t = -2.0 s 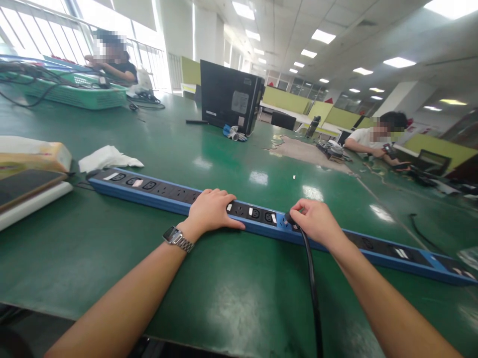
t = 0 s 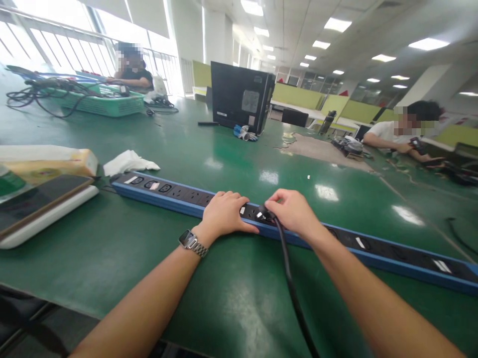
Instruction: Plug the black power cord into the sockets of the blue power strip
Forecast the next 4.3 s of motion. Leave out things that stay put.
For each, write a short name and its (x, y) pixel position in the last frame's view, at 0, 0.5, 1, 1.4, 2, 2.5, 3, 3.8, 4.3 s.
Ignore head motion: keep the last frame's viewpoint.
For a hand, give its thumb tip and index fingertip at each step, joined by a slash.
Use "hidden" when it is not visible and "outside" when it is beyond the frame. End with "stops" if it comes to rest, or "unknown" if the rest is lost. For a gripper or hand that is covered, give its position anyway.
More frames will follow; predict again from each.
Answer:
black power cord with plug: (288, 271) (260, 276) (347, 276) (330, 281) (431, 284) (404, 300) (312, 278) (256, 278) (336, 284)
right hand: (273, 202)/(274, 207) (258, 204)/(257, 208) (311, 205)/(312, 211) (311, 216)/(310, 222) (365, 202)/(362, 203) (354, 231)/(354, 236) (290, 206)/(288, 210) (256, 205)/(255, 207) (312, 214)/(311, 219)

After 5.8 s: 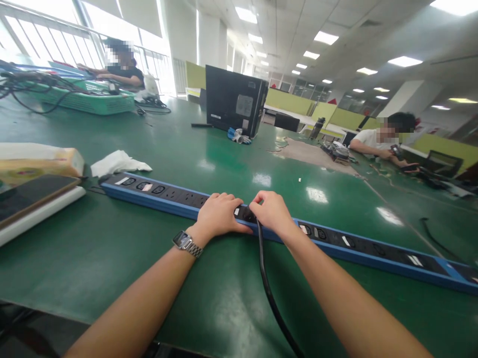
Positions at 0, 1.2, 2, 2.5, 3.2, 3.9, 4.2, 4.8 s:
black power cord with plug: (263, 275) (322, 284) (383, 278) (257, 279) (318, 285) (381, 299) (367, 283) (303, 274)
right hand: (252, 206)/(251, 209) (304, 216)/(301, 218) (338, 208)/(333, 210) (253, 205)/(252, 208) (298, 220)/(296, 223) (343, 233)/(340, 235) (325, 213)/(321, 215) (286, 205)/(282, 206)

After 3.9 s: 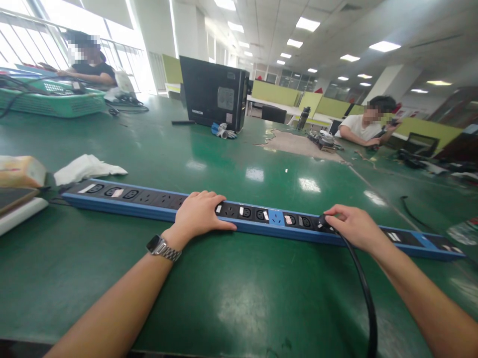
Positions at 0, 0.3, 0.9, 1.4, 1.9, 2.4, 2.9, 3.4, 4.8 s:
black power cord with plug: (361, 277) (346, 264) (286, 263) (304, 274) (374, 241) (368, 276) (244, 271) (212, 277) (362, 281)
left hand: (236, 228)/(224, 203) (236, 229)/(225, 204) (236, 229)/(225, 204) (235, 227)/(224, 202) (236, 228)/(225, 203) (236, 227)/(224, 203) (236, 227)/(226, 205) (225, 217)/(224, 208) (236, 228)/(224, 203)
right hand: (326, 218)/(323, 220) (306, 200)/(303, 203) (268, 196)/(265, 198) (283, 211)/(279, 211) (326, 175)/(322, 175) (330, 217)/(328, 219) (234, 202)/(233, 205) (216, 210)/(229, 208) (328, 219)/(320, 216)

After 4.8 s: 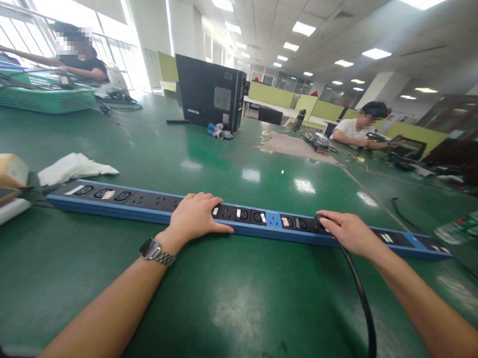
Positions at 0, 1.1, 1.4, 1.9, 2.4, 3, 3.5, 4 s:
black power cord with plug: (357, 281) (241, 273) (242, 274) (272, 259) (295, 278) (366, 283) (353, 278) (251, 275)
right hand: (324, 220)/(316, 217) (232, 204)/(231, 211) (230, 205)/(230, 210) (250, 179)/(246, 184) (275, 212)/(270, 218) (327, 221)/(319, 219) (325, 216)/(318, 217) (232, 205)/(227, 215)

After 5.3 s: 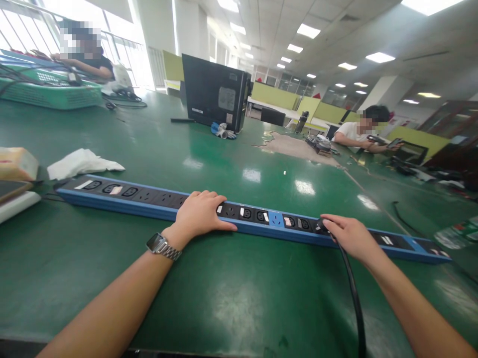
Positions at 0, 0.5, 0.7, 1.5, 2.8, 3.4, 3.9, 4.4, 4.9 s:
black power cord with plug: (352, 281) (259, 272) (240, 273) (340, 275) (305, 276) (357, 266) (363, 284) (273, 266) (243, 274)
right hand: (323, 222)/(317, 221) (245, 203)/(239, 208) (230, 205)/(227, 214) (311, 208)/(304, 206) (281, 211)/(275, 215) (318, 198)/(310, 196) (325, 224)/(320, 221) (254, 201)/(247, 202) (236, 208)/(232, 213)

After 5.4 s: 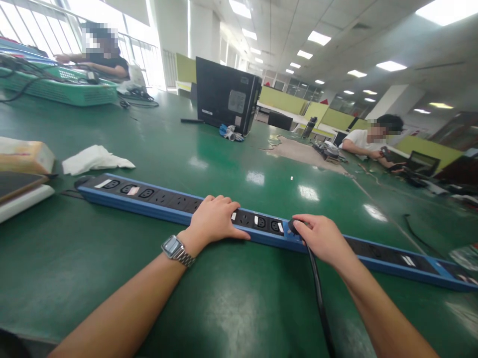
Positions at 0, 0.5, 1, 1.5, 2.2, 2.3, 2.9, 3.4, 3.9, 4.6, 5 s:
black power cord with plug: (317, 283) (363, 285) (368, 293) (282, 277) (248, 271) (249, 270) (317, 283) (392, 295) (348, 281) (287, 275) (309, 288)
right hand: (296, 219)/(289, 218) (330, 212)/(321, 208) (337, 233)/(330, 230) (265, 213)/(259, 212) (246, 210)/(242, 209) (248, 207)/(243, 207) (296, 223)/(289, 222) (353, 229)/(344, 224) (318, 218)/(310, 214) (278, 201)/(274, 198) (294, 224)/(287, 222)

